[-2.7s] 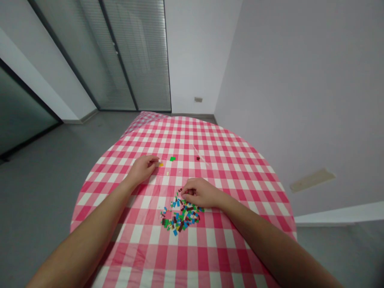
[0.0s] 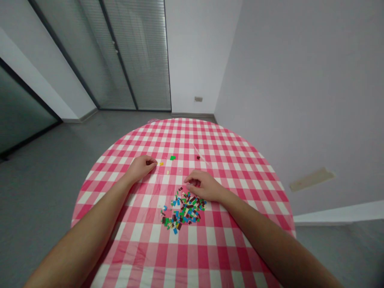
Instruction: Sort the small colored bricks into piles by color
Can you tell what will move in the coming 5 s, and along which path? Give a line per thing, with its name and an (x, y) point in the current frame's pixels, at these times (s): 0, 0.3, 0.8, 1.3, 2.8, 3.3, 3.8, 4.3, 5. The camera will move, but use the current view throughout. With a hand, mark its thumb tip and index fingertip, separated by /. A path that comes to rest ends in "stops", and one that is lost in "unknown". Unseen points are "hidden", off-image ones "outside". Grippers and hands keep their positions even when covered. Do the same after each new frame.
small yellow brick: hidden hidden hidden (187, 199) (184, 179) (185, 182) (168, 166) (158, 164) (158, 165)
left hand: (156, 164)/(157, 165) (158, 164)/(158, 167) (159, 163)/(159, 166) (171, 177)/(171, 179) (182, 180)/(184, 181) (183, 183)/(185, 184) (167, 166)/(168, 168) (157, 166)/(158, 167) (157, 165)/(157, 169)
right hand: (188, 187)/(185, 184) (189, 187)/(184, 184) (189, 190)/(186, 193) (191, 200)/(188, 203) (185, 181)/(191, 178) (184, 184)/(192, 178) (185, 180)/(191, 177) (189, 178)/(193, 176) (190, 178)/(193, 176)

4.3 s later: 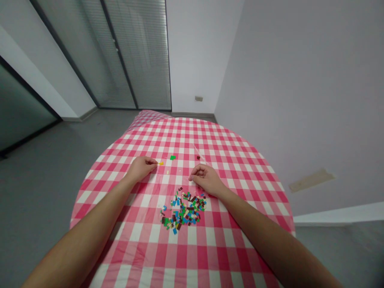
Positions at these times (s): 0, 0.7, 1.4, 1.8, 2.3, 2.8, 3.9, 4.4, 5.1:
small yellow brick: hidden hidden hidden hidden (181, 203) (183, 186) (180, 177) (156, 162) (158, 162)
left hand: (157, 165)/(158, 166) (157, 164)/(157, 168) (180, 195)/(182, 198) (181, 204)/(185, 207) (181, 207)/(182, 210) (181, 190)/(183, 193) (178, 176)/(178, 178) (156, 162)/(156, 164) (156, 163)/(158, 164)
right hand: (190, 178)/(193, 175) (190, 178)/(193, 176) (190, 194)/(186, 196) (189, 206)/(185, 209) (189, 207)/(181, 209) (186, 188)/(183, 190) (185, 179)/(182, 182) (187, 178)/(185, 180) (188, 178)/(186, 180)

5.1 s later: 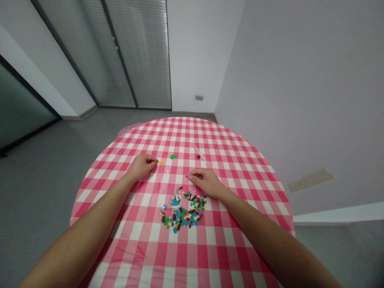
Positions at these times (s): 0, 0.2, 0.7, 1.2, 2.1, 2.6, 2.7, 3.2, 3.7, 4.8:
small blue brick: hidden hidden (201, 195) (197, 178) (197, 170) hidden hidden hidden hidden hidden
small white brick: hidden hidden hidden (184, 189) (167, 168) (168, 170) (170, 171) hidden hidden hidden
small blue brick: hidden hidden hidden hidden hidden hidden hidden (177, 202) (176, 201) (182, 181)
left hand: (157, 162)/(158, 163) (157, 162)/(159, 163) (163, 164)/(165, 165) (184, 189)/(185, 194) (166, 167)/(166, 171) (168, 169)/(168, 172) (169, 170)/(170, 173) (177, 189)/(179, 193) (174, 203)/(177, 205) (182, 183)/(184, 182)
right hand: (188, 177)/(186, 180) (191, 176)/(188, 178) (204, 194)/(203, 196) (200, 180)/(196, 181) (203, 173)/(195, 171) (201, 171)/(198, 172) (201, 170)/(198, 172) (200, 171)/(197, 170) (200, 170)/(196, 166) (181, 183)/(180, 185)

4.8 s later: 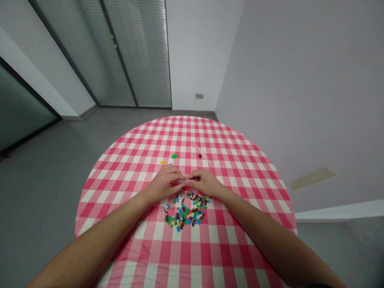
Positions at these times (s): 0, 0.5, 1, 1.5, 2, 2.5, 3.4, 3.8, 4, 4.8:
small blue brick: (185, 181) (202, 169) (201, 171) (201, 171) (201, 171) (201, 171) hidden hidden hidden hidden
small blue brick: hidden hidden hidden hidden (178, 199) (181, 201) (186, 179) (196, 172) (202, 171) (202, 172)
left hand: (185, 183)/(186, 182) (179, 175)/(182, 175) (178, 174)/(181, 176) (176, 180)/(180, 184) (175, 198)/(181, 203) (178, 201)/(178, 208) (185, 180)/(184, 181) (183, 177)/(185, 178) (180, 174)/(181, 176) (170, 199)/(169, 201)
right hand: (184, 183)/(183, 186) (204, 168)/(200, 169) (204, 174)/(202, 174) (202, 173)/(203, 173) (202, 172)/(199, 173) (202, 168)/(198, 166) (188, 182)/(186, 182) (197, 173)/(195, 174) (205, 172)/(203, 174) (204, 174)/(202, 175)

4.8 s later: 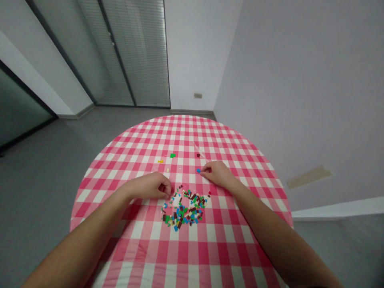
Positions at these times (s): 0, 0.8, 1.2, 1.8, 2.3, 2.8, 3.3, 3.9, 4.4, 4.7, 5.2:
long brown brick: hidden (194, 196) (194, 196) (193, 196) (194, 196) (200, 152) (201, 151) (207, 156) (207, 158) (202, 160) (200, 157)
left hand: (168, 198)/(167, 200) (162, 203)/(163, 203) (164, 201)/(164, 202) (167, 200)/(163, 201) stops
right hand: (202, 172)/(200, 174) (198, 171)/(197, 168) (198, 171)/(197, 169) (196, 196)/(190, 198) (197, 198)/(193, 201) (207, 162)/(207, 164) (207, 160)/(203, 149) (208, 158)/(205, 153) (208, 159)/(205, 158) (204, 160)/(200, 161) (203, 161)/(199, 159)

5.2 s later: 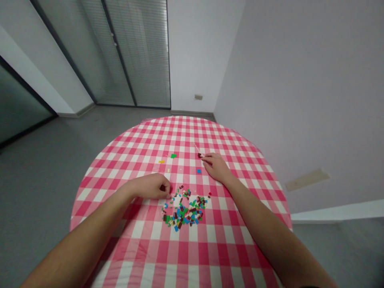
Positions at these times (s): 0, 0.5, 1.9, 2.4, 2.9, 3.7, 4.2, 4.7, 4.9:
small brown brick: (182, 186) (182, 186) (187, 178) (204, 161) (200, 157) (199, 157) (199, 157) (199, 157) hidden
small brown brick: hidden hidden hidden hidden (180, 189) (182, 183) (184, 177) (186, 175) (205, 161)
left hand: (169, 197)/(164, 199) (168, 198)/(164, 200) (178, 188)/(181, 192) (179, 189)/(183, 193) (179, 188)/(180, 190) (182, 183)/(179, 186) (182, 177)/(183, 180) stops
right hand: (204, 162)/(200, 159) (203, 162)/(198, 158) (187, 179)/(186, 180) (206, 161)/(203, 160) (204, 162)/(199, 157) (198, 165)/(195, 164) (184, 180)/(185, 180) (188, 176)/(186, 177) (206, 163)/(205, 164)

